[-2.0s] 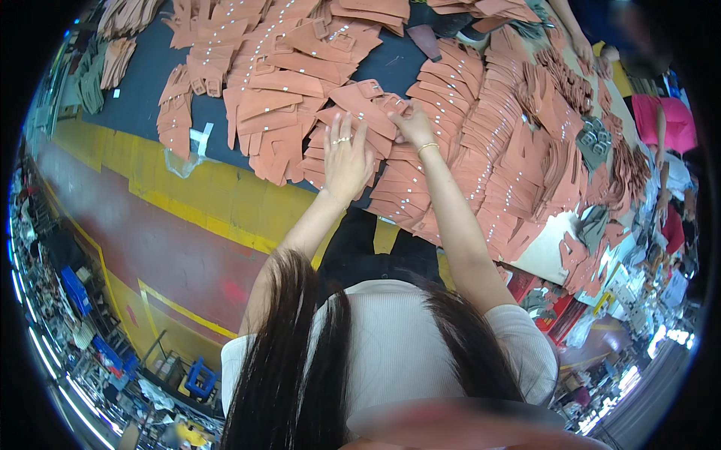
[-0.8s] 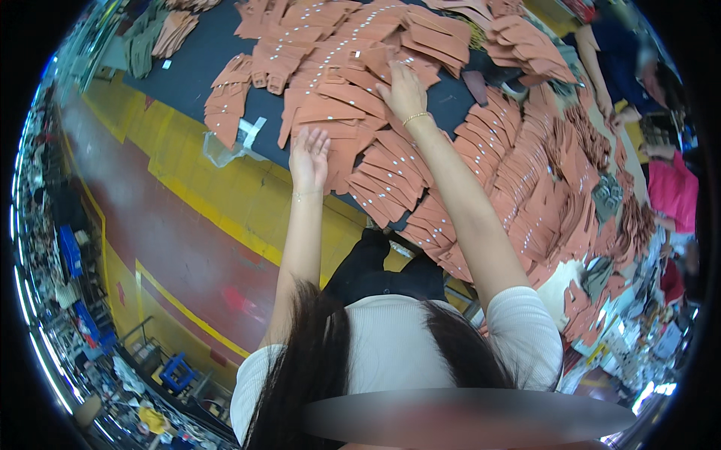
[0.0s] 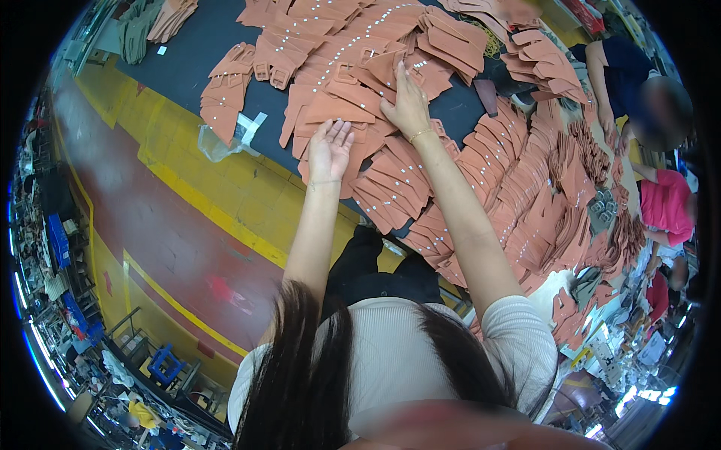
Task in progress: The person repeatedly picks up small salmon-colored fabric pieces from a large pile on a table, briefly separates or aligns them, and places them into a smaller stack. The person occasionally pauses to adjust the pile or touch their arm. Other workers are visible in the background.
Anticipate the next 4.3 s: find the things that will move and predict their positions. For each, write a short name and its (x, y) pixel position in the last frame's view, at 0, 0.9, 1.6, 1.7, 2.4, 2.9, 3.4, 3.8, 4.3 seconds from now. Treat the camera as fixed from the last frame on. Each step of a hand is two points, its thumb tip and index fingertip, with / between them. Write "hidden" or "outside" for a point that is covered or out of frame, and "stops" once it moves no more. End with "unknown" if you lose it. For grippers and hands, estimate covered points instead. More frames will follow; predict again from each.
bunch of salmon buckle straps: (381, 71) (378, 67) (378, 69) (377, 69) (377, 72) (369, 80) (387, 73) (374, 55) (362, 87)
small stack of salmon straps: (344, 105) (343, 102) (327, 102) (326, 102) (339, 99) (320, 125) (331, 121) (335, 120) (340, 103)
left hand: (328, 121)/(333, 119) (310, 93)/(334, 89) (338, 88)/(346, 87) (352, 93)/(353, 92) (368, 78)/(380, 82) (371, 103)/(372, 107) (315, 132)/(321, 131) (340, 121)/(338, 118) (351, 104)/(354, 102)
right hand: (383, 98)/(403, 64) (386, 89)/(389, 71) (380, 96)/(396, 67) (380, 93)/(390, 69) (378, 106)/(385, 75) (394, 101)/(388, 74) (410, 81)/(406, 63) (396, 78)/(396, 62) (366, 117)/(366, 92)

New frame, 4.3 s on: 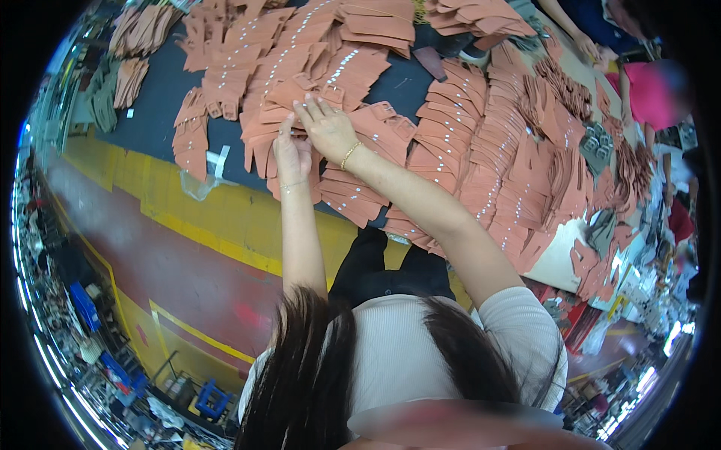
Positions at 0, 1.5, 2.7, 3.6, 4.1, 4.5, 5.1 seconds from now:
bunch of salmon buckle straps: (295, 97) (402, 76) stops
left hand: (290, 116)/(294, 113) (513, 302)/(516, 287) (499, 312)/(500, 292) (500, 321)/(506, 300) (501, 328)/(503, 290) (496, 319)/(498, 277) (506, 327)/(502, 280)
right hand: (310, 123)/(302, 100) (493, 150)/(500, 141) (469, 158)/(478, 152) (473, 159)/(482, 153) stops

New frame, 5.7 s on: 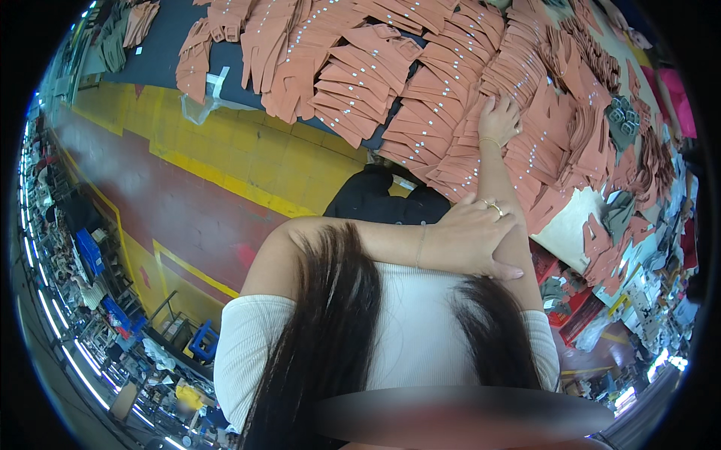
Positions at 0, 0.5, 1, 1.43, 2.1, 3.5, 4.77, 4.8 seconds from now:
left hand: (512, 277)/(507, 221) (511, 274)/(508, 223) (501, 273)/(503, 226) (491, 271)/(501, 212) (498, 277)/(517, 253) (484, 286)/(490, 217) (473, 278)/(474, 227) (473, 278)/(475, 228)

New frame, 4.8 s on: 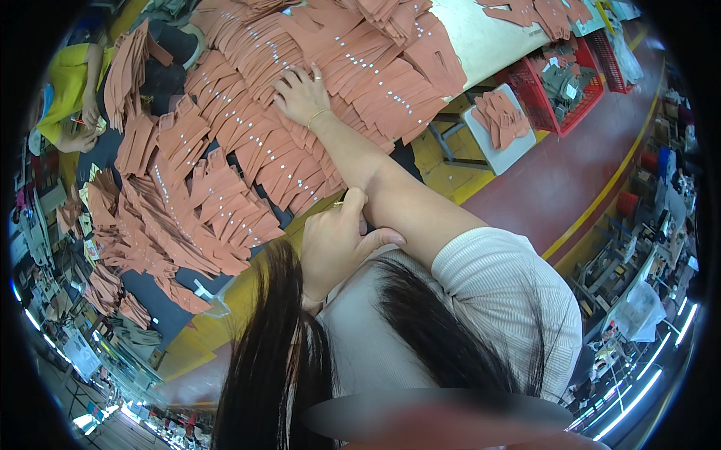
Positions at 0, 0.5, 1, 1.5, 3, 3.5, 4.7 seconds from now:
stack of salmon V-shaped pieces: (385, 11) (385, 11) (385, 11) (385, 11) outside outside (467, 6)
left hand: (402, 242)/(360, 205) (405, 244)/(364, 200) (405, 244)/(367, 176) (408, 227)/(385, 222) (378, 56)/(382, 63) (372, 52)/(374, 56) (361, 41)/(365, 47)
right hand: (277, 96)/(279, 85) (276, 96)/(278, 85) (277, 96)/(278, 85) (272, 102)/(272, 89) outside/(382, 3) outside (457, 23)/(451, 26)

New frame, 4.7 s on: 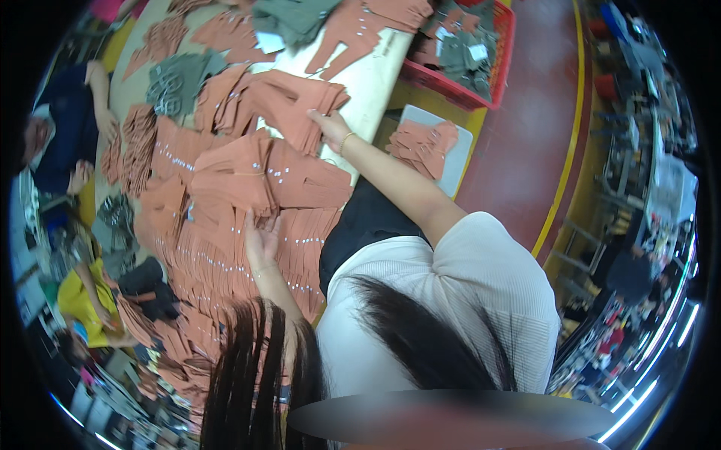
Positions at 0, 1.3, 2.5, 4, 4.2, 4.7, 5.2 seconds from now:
bundle of salmon slotted panels: (421, 147) (422, 145) (296, 255) (255, 257) (261, 256) (219, 243) (197, 249)
yellow rubber band: hidden (426, 149) (313, 224) (202, 106) hidden hidden hidden
left hand: (249, 209)/(258, 204) (416, 149)/(407, 151) (306, 244)/(293, 229) (274, 266)/(268, 241) (269, 261)/(267, 244) (217, 252)/(218, 231) (214, 239)/(214, 224)
right hand: (310, 113)/(311, 111) (437, 144)/(439, 142) (331, 228)/(330, 210) (199, 103)/(202, 107) (246, 64)/(253, 57) (238, 182)/(225, 163) (240, 242)/(225, 205)

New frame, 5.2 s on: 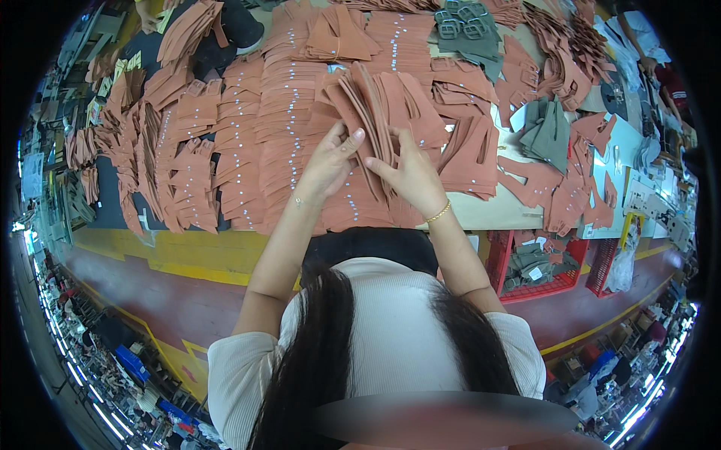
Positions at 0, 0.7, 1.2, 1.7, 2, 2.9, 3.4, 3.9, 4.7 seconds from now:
bundle of salmon slotted panels: (358, 118) (347, 133) (353, 138) (349, 143) (297, 143) (272, 146) (270, 147) (273, 149) (266, 152)
half bundle of salmon slotted panels: hidden (466, 134) (474, 139) (483, 140) (467, 118) (411, 107) (412, 111) (349, 139) (349, 139)
single salmon slotted panel: hidden hidden hidden hidden hidden hidden (415, 103) (317, 99) (277, 141)
left hand: (361, 129)/(364, 116) (320, 102)/(344, 99) (326, 103)/(348, 101) (322, 112)/(336, 112) (276, 118)/(288, 117) (264, 159)/(244, 155) (260, 166)/(256, 169) (238, 167)/(264, 165) (259, 165)/(262, 159)
right hand: (368, 161)/(392, 129) (485, 157)/(478, 129) (499, 162)/(493, 130) (505, 153)/(496, 127) (488, 132)/(479, 113) (436, 126)/(446, 114) (437, 123)/(449, 116) (340, 99)/(349, 88) (290, 137)/(295, 130)

